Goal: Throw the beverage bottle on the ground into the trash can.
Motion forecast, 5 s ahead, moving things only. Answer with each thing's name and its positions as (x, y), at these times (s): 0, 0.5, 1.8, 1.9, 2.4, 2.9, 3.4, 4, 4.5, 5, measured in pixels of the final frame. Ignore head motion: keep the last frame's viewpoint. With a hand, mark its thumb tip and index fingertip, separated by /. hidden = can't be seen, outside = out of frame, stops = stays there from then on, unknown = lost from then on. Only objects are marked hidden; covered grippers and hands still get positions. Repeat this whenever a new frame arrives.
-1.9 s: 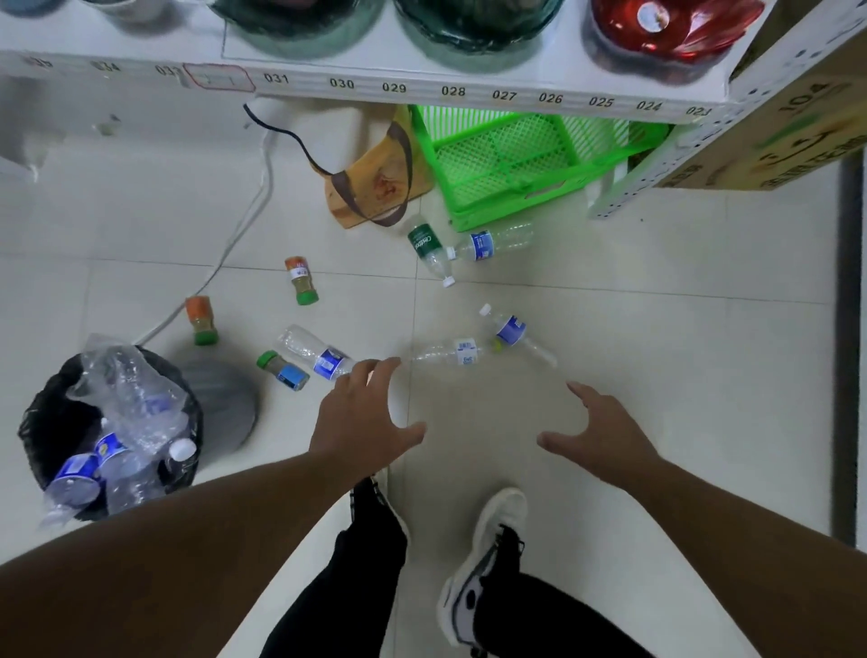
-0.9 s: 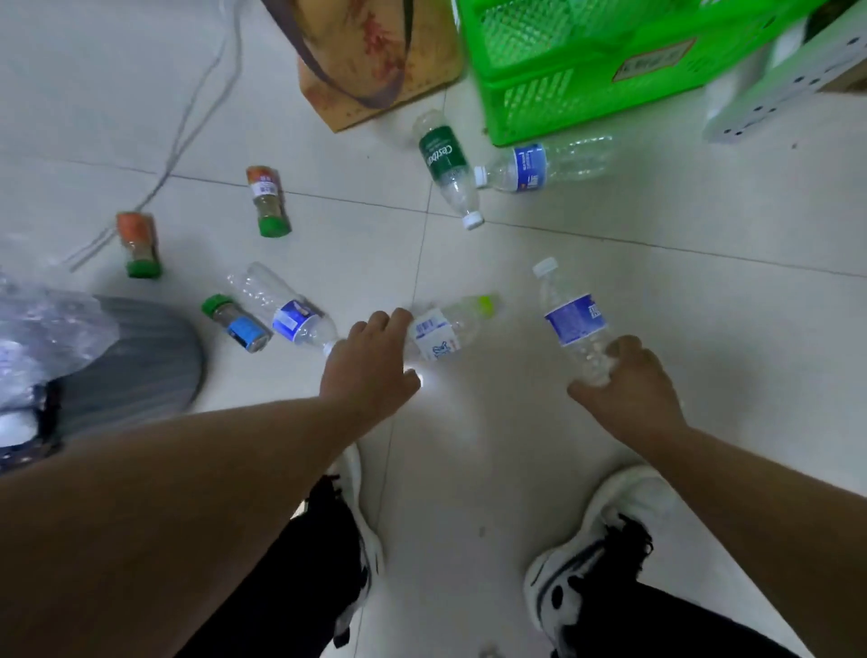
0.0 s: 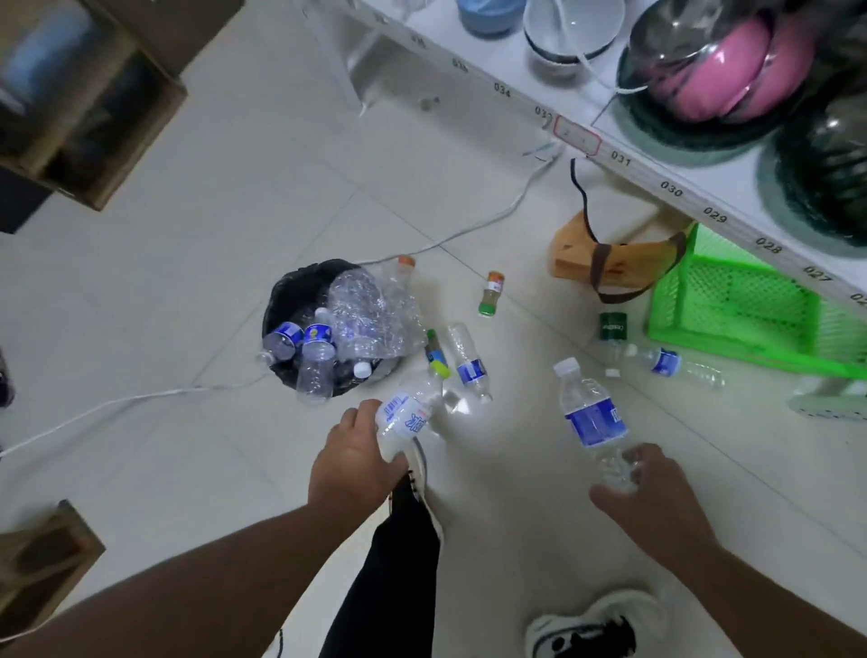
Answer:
clear bottle with lime cap: (406, 411) (267, 336) (311, 315) stops
clear bottle with blue label: (596, 425) (425, 325) (352, 326) stops
clear bottle with dark blue label: (467, 362) (467, 362) (467, 362) (467, 362) (467, 362) (467, 362) (467, 362) (467, 362) (495, 345) (482, 348)
clear bottle with green label: (614, 336) (614, 336) (614, 336) (614, 336) (614, 336) (614, 336) (614, 336) (614, 336) (610, 336) (646, 379)
left hand: (405, 456)/(383, 412) (263, 376)/(238, 343) (295, 316)/(285, 296) (300, 318)/(292, 295) (433, 351)/(421, 313) (512, 379)/(501, 341) (452, 396)/(470, 358) (473, 393)/(496, 379) (523, 379)/(532, 365) (527, 397)/(535, 386)
right hand: (593, 497)/(622, 465) (429, 389)/(457, 361) (348, 323)/(361, 320) (366, 334)/(383, 326) (533, 416)/(560, 396) (625, 450)/(658, 431) (571, 433)/(603, 415) (616, 400)/(642, 381) (604, 365)/(613, 374) (655, 412)/(666, 428)

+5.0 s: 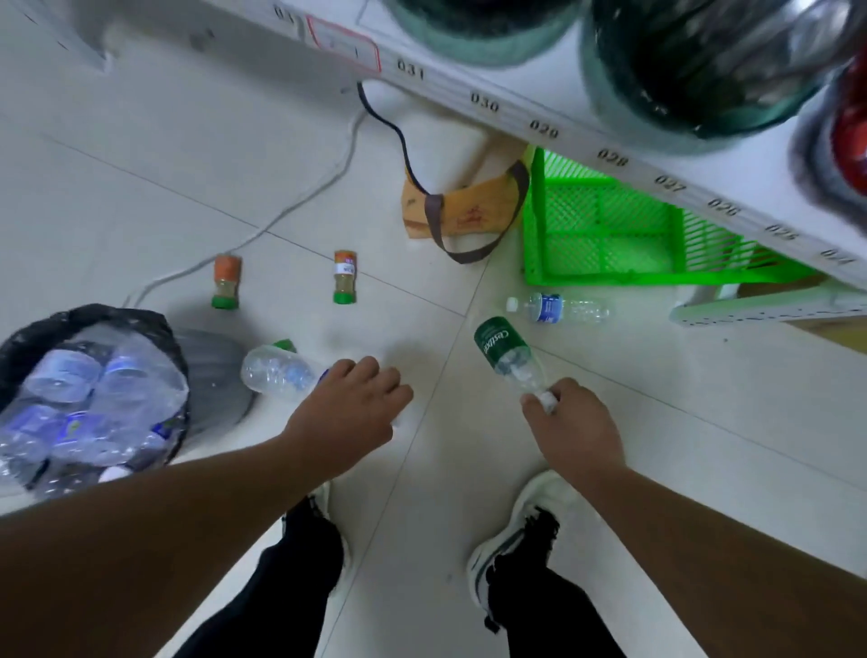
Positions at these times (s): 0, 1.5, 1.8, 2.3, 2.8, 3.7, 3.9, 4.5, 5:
clear bottle with dark blue label: (301, 377) (2, 411) (86, 393) stops
clear bottle with green label: (511, 357) (150, 379) (71, 372) (84, 365) (86, 356) stops
left hand: (376, 421)/(386, 403) outside/(19, 431) (43, 491)/(69, 426) outside outside (363, 527)/(383, 443) (412, 520)/(426, 442) (395, 404)/(405, 350) (433, 362)/(438, 322)
right hand: (528, 394)/(545, 407) (169, 412)/(202, 427) (71, 418)/(104, 435) (32, 437)/(107, 423) (59, 461)/(154, 461) (491, 624)/(546, 590) (547, 625)/(595, 587) (496, 436)/(551, 411) (521, 363)/(558, 332)

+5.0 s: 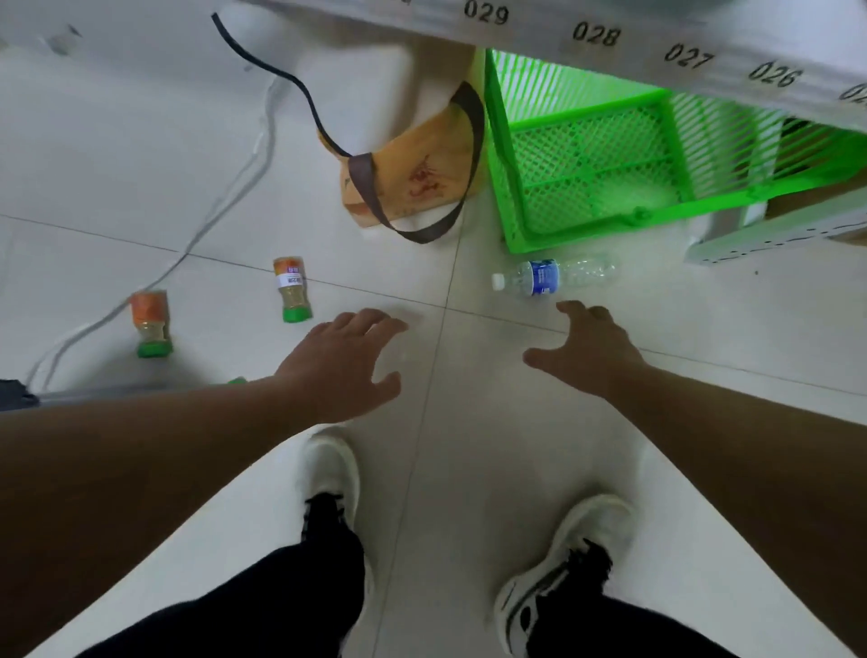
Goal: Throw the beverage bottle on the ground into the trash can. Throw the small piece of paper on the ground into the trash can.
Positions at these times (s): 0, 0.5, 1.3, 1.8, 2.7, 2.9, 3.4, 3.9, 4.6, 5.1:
clear bottle with blue label and red logo: (555, 277) (555, 314) (492, 474) (479, 575) outside outside outside outside stops
left hand: (405, 377)/(403, 323) (386, 349)/(385, 310) (237, 564)/(252, 465) outside/(98, 634) outside outside outside outside outside outside
right hand: (520, 355)/(559, 304) (541, 344)/(564, 304) (448, 523)/(510, 470) (404, 649)/(491, 569) outside outside outside outside outside outside

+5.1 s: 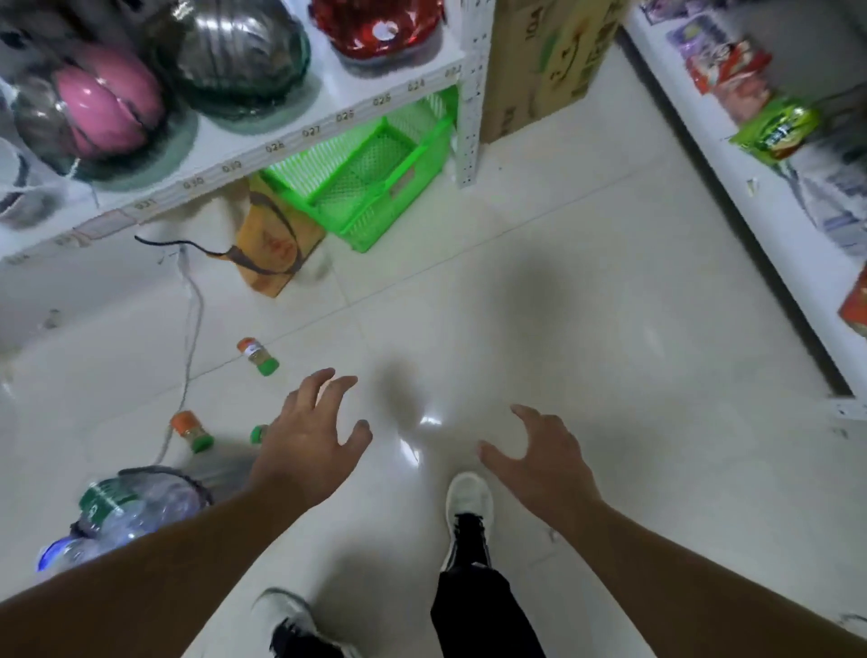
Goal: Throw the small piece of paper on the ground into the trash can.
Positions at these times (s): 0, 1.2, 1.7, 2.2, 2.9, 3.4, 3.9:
small pinkish paper scrap: (553, 535) (553, 535) (553, 535) (553, 535) (577, 547) (572, 502) (438, 542)
left hand: (364, 423)/(354, 382) (843, 502)/(864, 404) outside (575, 523)/(591, 504) (487, 464)/(504, 441) (433, 489)/(433, 447) (287, 551)/(288, 502)
right hand: (479, 442)/(514, 403) outside outside (583, 587)/(608, 580) (576, 554)/(575, 545) (573, 506)/(570, 508) (431, 546)/(428, 551)

